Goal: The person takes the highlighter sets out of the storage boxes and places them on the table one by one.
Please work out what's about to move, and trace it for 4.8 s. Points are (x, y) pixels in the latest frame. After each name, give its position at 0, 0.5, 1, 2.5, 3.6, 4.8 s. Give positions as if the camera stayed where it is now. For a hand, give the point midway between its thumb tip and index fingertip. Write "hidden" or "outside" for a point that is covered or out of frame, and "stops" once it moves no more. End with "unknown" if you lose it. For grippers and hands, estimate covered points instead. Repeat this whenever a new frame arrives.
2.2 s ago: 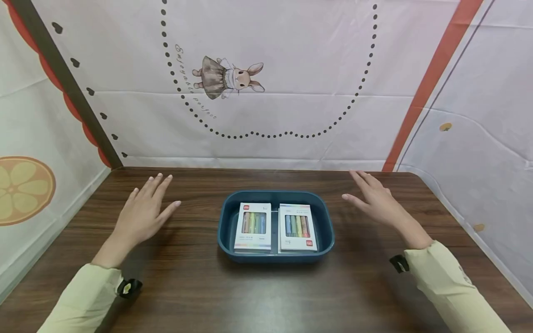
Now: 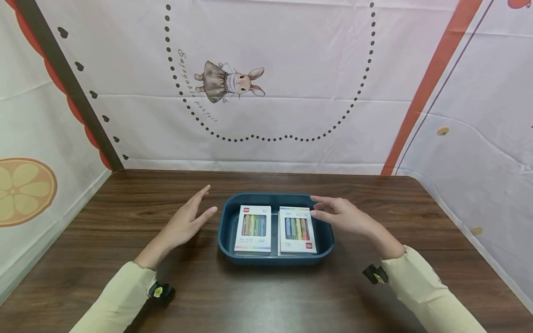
white box of highlighters: (297, 229) (297, 229) (297, 229) (296, 230) (292, 230) (282, 231)
left hand: (208, 197) (214, 198) (217, 201) (227, 211) stops
right hand: (309, 207) (302, 214) (297, 218) (296, 222) (291, 225) (285, 222)

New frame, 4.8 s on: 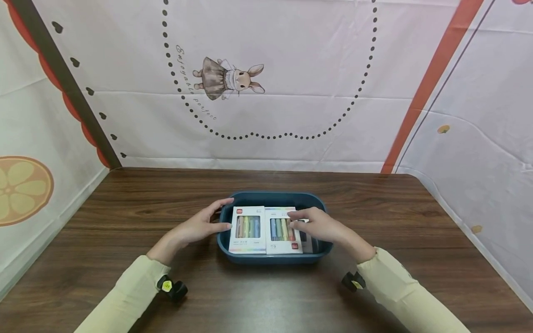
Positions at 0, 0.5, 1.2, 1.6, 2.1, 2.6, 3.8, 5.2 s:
white box of highlighters: (282, 230) (283, 230) (282, 227) (282, 227) (282, 228) (283, 228) (297, 209) (312, 195)
right hand: (286, 221) (292, 212) (290, 213) (287, 219) (287, 222) (288, 223) (306, 206) (321, 194)

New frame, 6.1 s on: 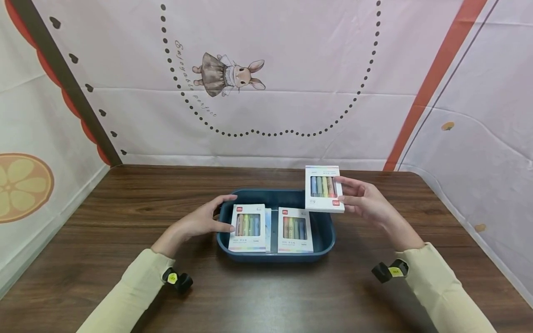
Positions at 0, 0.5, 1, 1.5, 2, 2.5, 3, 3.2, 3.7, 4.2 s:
white box of highlighters: (324, 189) (328, 186) (334, 185) (339, 183) (343, 181) (345, 182) (345, 184) (344, 185) (342, 188) (341, 191)
right hand: (334, 187) (338, 185) (344, 183) (349, 182) (355, 180) (356, 181) (355, 183) (354, 184) (352, 187) (350, 189)

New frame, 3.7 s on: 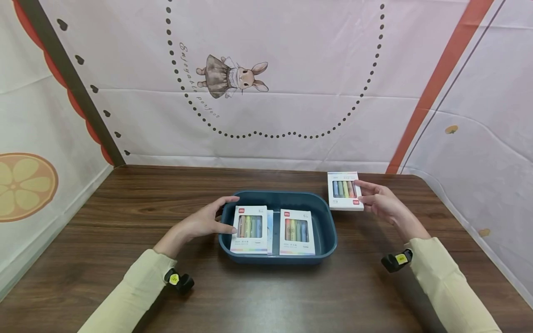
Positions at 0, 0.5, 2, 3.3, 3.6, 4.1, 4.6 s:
white box of highlighters: (345, 191) (343, 193) (340, 199) stops
right hand: (355, 189) (353, 192) (349, 197) (358, 194) (355, 192) (349, 191) (342, 189)

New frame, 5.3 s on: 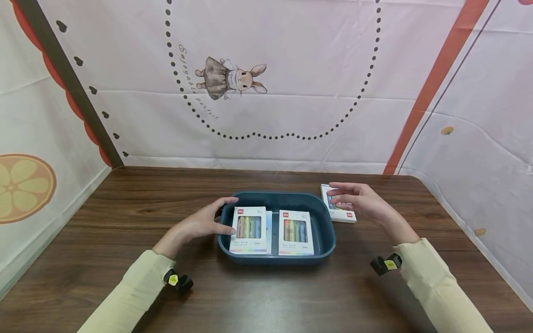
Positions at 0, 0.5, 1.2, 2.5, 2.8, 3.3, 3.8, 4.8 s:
right hand: (330, 191) (323, 194) (314, 202) (302, 213) (302, 213) (298, 217) (295, 218) (293, 219)

